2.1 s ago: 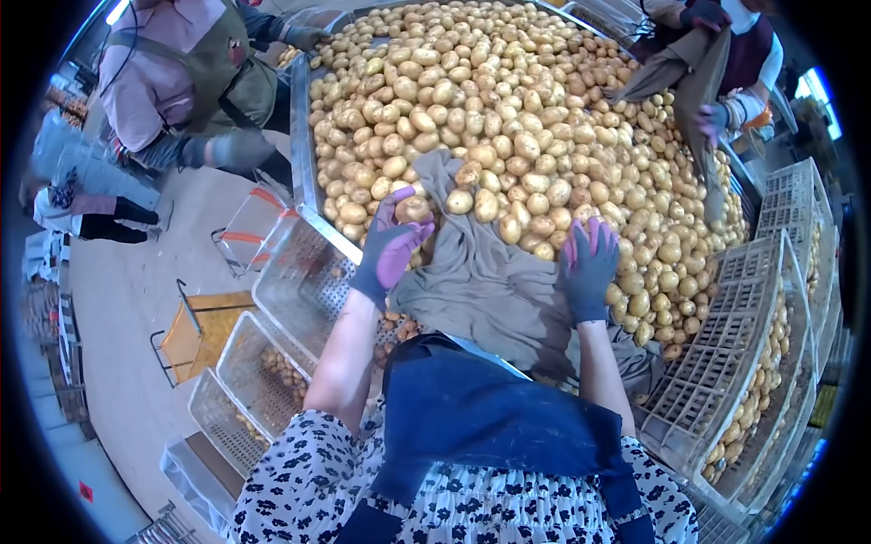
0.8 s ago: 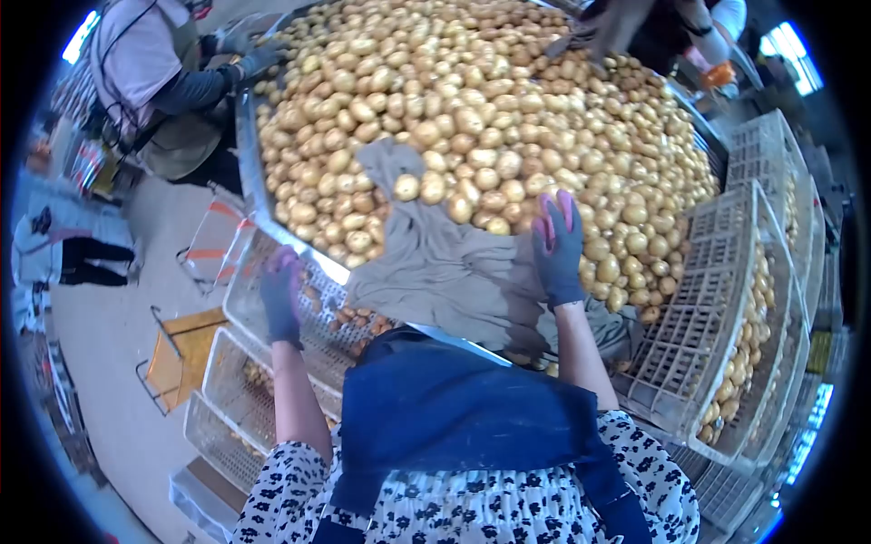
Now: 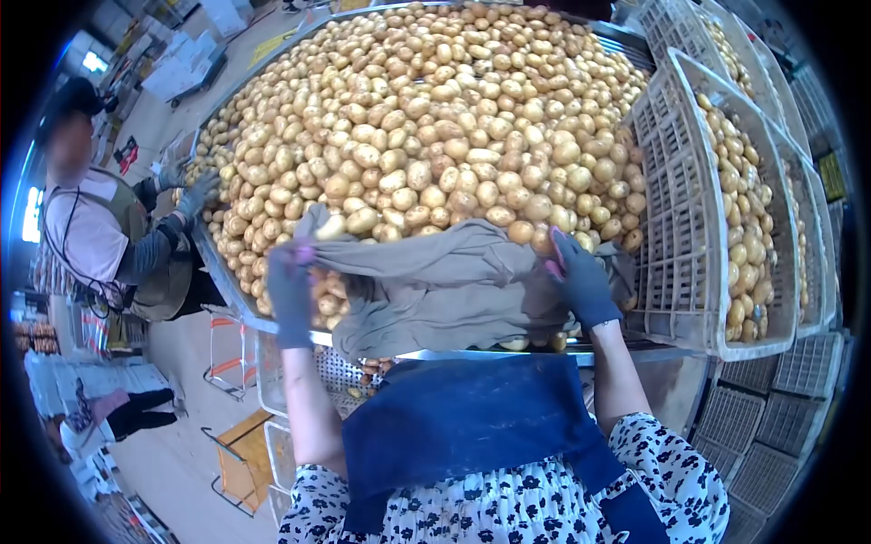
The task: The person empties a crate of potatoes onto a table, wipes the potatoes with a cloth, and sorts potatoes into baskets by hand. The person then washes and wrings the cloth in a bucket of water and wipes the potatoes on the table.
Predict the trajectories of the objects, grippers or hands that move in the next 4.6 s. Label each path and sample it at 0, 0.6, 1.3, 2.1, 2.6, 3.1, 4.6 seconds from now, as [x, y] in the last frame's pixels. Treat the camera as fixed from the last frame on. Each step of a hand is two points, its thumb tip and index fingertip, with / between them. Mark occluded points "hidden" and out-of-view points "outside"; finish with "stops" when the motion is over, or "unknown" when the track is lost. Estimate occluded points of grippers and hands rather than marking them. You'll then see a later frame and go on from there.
grey cloth: [442, 283] [428, 292] [473, 295] [529, 286] [568, 310] [477, 285] [431, 286]
left hand: [308, 247]/[302, 241] [317, 279]/[302, 257] [349, 276]/[327, 247] [316, 258]/[314, 247] [372, 272]/[367, 263] [414, 262]/[415, 238] [457, 305]/[458, 298]
right hand: [550, 266]/[555, 229] [518, 273]/[511, 247] [643, 295]/[648, 271] [746, 288]/[738, 268] [773, 365]/[783, 368] [544, 250]/[541, 237] [482, 282]/[490, 237]

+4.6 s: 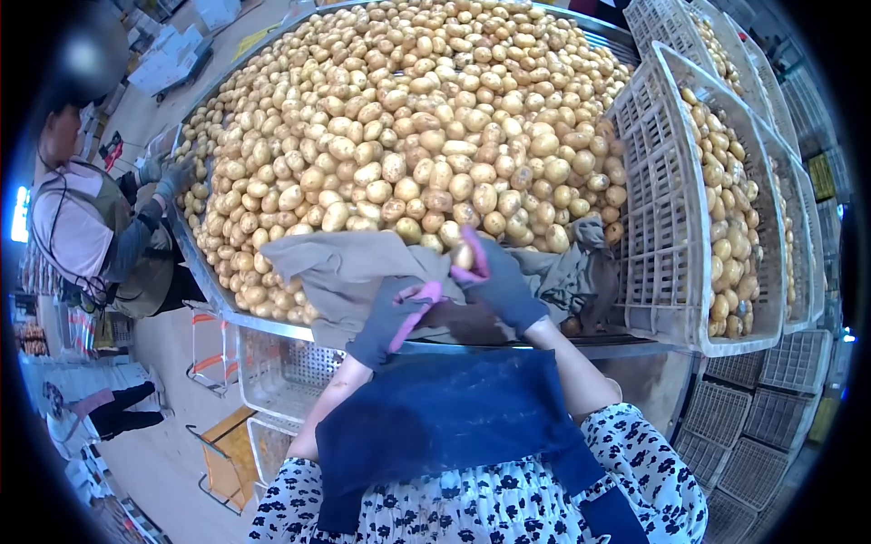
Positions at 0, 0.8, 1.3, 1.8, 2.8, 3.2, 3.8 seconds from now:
grey cloth: [401, 279] [456, 293] [460, 279] [470, 182] [428, 131] [425, 108] [410, 108]
yellow potato: [463, 256] [518, 220] hidden hidden hidden hidden hidden
left hand: [430, 298]/[431, 291] [421, 255]/[428, 257] [388, 282]/[381, 252] [469, 219]/[459, 175] [402, 85]/[393, 60] [403, 69]/[389, 45] [383, 156]/[384, 144]
right hand: [456, 275]/[464, 229] [519, 243]/[534, 207] [550, 261]/[554, 253] [495, 212]/[506, 180] [449, 70]/[462, 45] [445, 50]/[462, 31] [466, 118]/[466, 103]

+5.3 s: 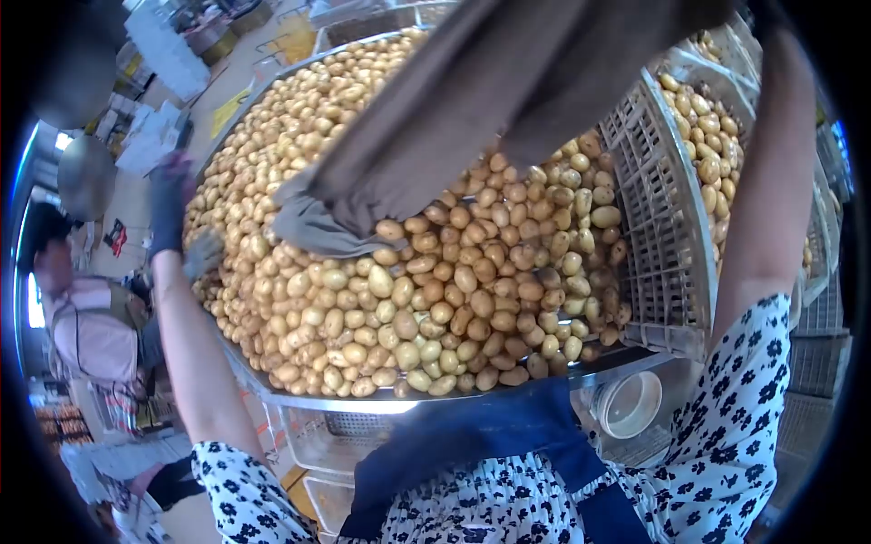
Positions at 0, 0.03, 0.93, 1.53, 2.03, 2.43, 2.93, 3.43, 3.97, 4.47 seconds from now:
grey cloth: [483, 95] [498, 99] [392, 344] [395, 286] [354, 211] [377, 272] [380, 272] [471, 289] [488, 304] [605, 199]
left hand: [188, 164]/[187, 155] [210, 168]/[205, 152] [220, 402]/[209, 385] [378, 317]/[351, 291] [335, 229]/[306, 216] [368, 302]/[356, 287] [351, 255]/[341, 238] [344, 153]/[350, 151] [396, 265]/[401, 245] [606, 84]/[593, 55]

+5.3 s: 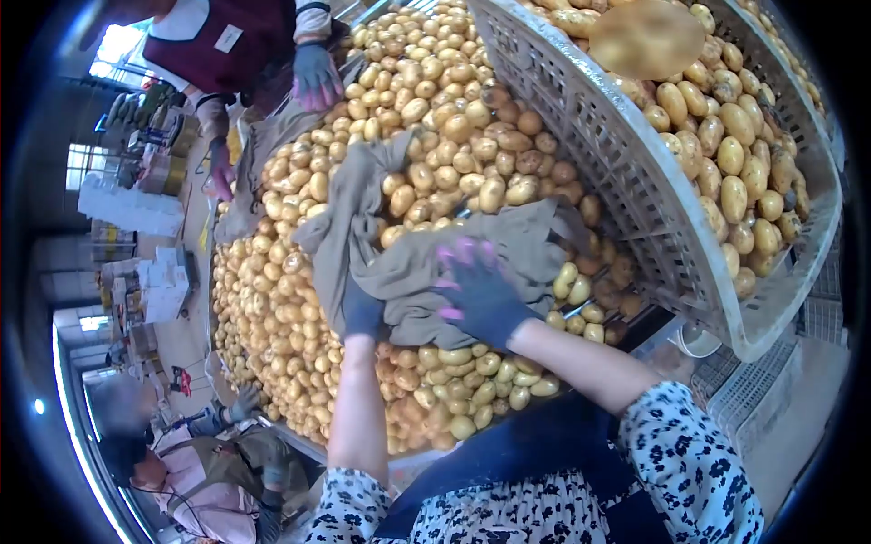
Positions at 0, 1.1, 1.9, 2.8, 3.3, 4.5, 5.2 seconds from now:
grey cloth: [422, 265] [392, 278] [361, 261] [367, 305] [478, 396] [427, 439] [457, 347]
left hand: [386, 272]/[385, 256] [372, 308]/[366, 296] [340, 286]/[343, 293] [386, 326]/[387, 325] [448, 451]/[443, 449] [362, 485]/[354, 472] [392, 396]/[386, 394]
right hand: [446, 309]/[445, 281] [434, 244]/[427, 223] [390, 231]/[393, 218] [397, 273]/[395, 264] [602, 352]/[595, 329] [565, 287]/[571, 250] [531, 230]/[531, 187]

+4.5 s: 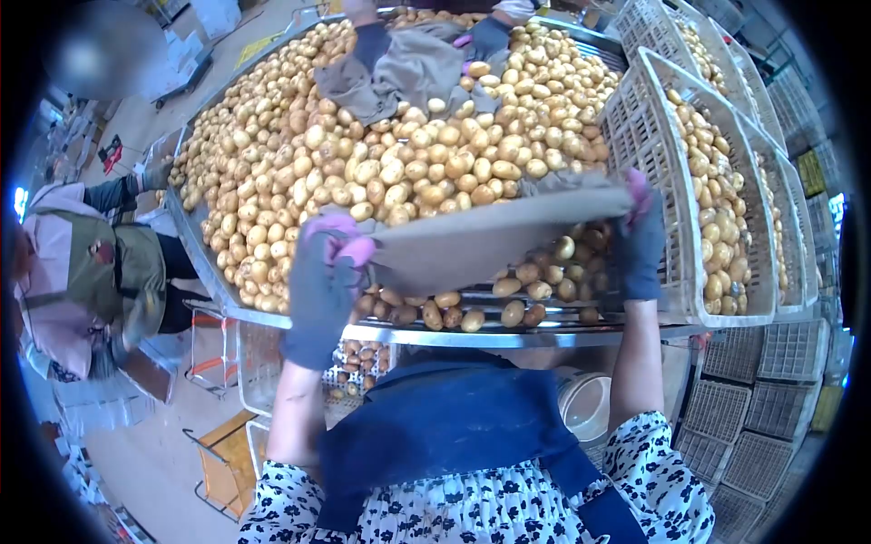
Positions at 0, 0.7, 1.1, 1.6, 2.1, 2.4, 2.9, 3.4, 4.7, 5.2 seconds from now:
grey cloth: [470, 242] [469, 235] [448, 187] [490, 260] [482, 197] [491, 236] [459, 170] [525, 79] [433, 212] [631, 385]
left hand: [362, 250]/[352, 239] [369, 244]/[362, 240] [358, 240]/[356, 239] [392, 263]/[384, 238] [394, 234]/[384, 220] [400, 259]/[389, 244] [400, 165]/[396, 165] [135, 131]/[110, 84] [321, 262]/[299, 249] unknown
right hand: [619, 203]/[634, 185] [566, 203]/[586, 178] [481, 104]/[482, 85] [568, 257]/[573, 245] [454, 124]/[457, 115] [556, 254]/[562, 233] [498, 93]/[502, 89] [718, 76]/[714, 66] [448, 183]/[443, 181] unknown

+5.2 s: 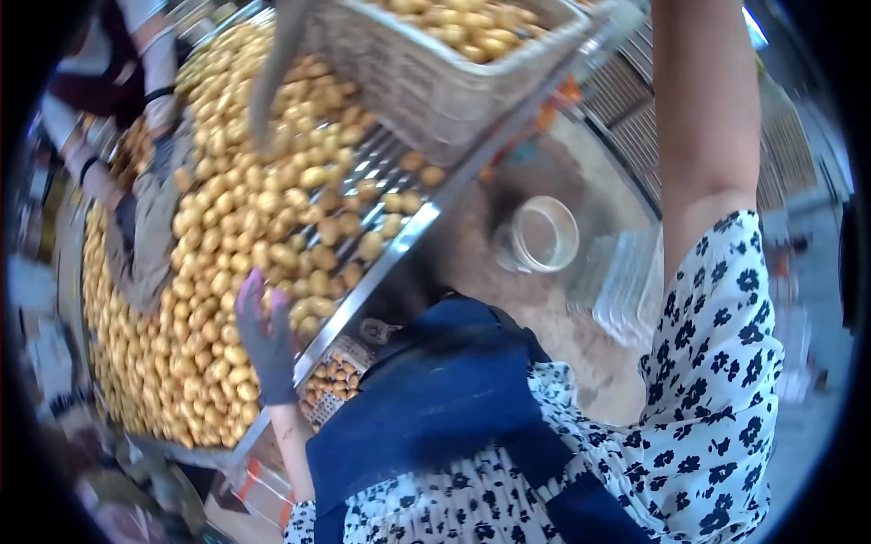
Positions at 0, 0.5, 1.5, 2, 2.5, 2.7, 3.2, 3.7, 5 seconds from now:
grey cloth: [486, 198] [704, 180] [539, 233] [531, 254] [555, 234] [554, 235] [535, 242] [537, 254] [548, 238]

